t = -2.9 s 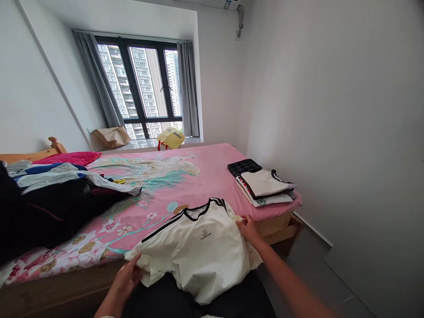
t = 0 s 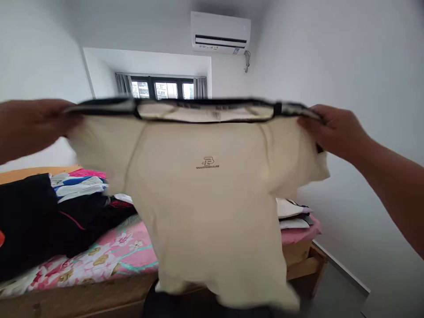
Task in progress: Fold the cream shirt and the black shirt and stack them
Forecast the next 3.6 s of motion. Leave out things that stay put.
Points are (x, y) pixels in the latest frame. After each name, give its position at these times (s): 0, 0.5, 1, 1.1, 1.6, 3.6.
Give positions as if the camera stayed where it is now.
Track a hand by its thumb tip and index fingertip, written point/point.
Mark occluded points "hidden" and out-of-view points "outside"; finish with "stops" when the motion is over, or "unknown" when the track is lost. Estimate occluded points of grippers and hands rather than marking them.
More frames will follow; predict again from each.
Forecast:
cream T-shirt with black shoulder stripes: (209, 199) (200, 204) (195, 207) (195, 207) (195, 210) (201, 233)

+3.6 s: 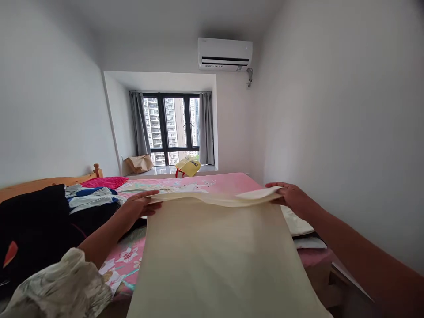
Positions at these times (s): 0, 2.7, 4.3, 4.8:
cream T-shirt with black shoulder stripes: (219, 256) (216, 280) hidden hidden
left hand: (153, 195)/(153, 193) outside unknown
right hand: (279, 189)/(275, 185) outside unknown

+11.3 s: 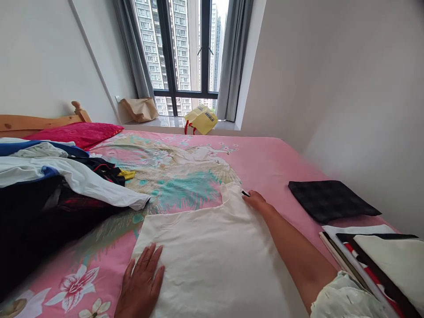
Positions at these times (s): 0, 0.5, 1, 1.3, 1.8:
right hand: (244, 196)/(248, 197) (246, 194)/(251, 194) (214, 225)/(211, 221) (209, 222)/(213, 210) (213, 220)/(214, 210)

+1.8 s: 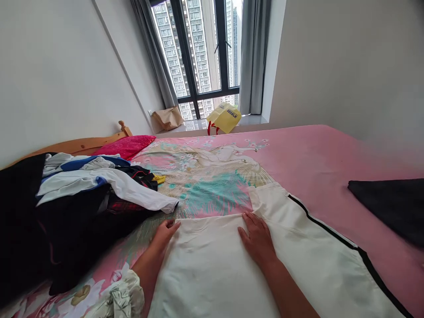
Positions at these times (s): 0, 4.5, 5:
cream T-shirt with black shoulder stripes: (242, 269) outside outside

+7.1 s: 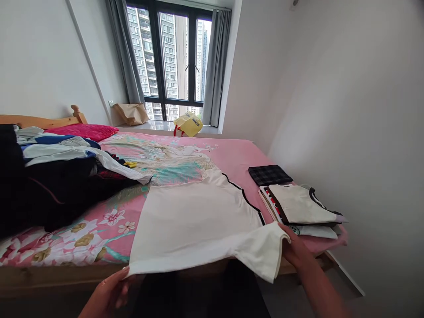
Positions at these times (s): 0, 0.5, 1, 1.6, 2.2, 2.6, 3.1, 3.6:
cream T-shirt with black shoulder stripes: (199, 223) (195, 208) (195, 211) (198, 211) (194, 209) (192, 208) (198, 210) (197, 209)
left hand: (130, 263)/(130, 276) (134, 245)/(133, 244) (136, 243)/(135, 243) (143, 240)/(137, 242) (141, 237)/(137, 236) (139, 237)/(137, 236) (139, 240)/(138, 236) (212, 253)/(216, 233)
right hand: (273, 215)/(269, 218) (262, 209)/(262, 210) (258, 219)/(259, 222) (258, 219)/(259, 223) (258, 215)/(258, 218) (259, 217)/(258, 215) (261, 221)/(262, 219) (262, 220)/(262, 219)

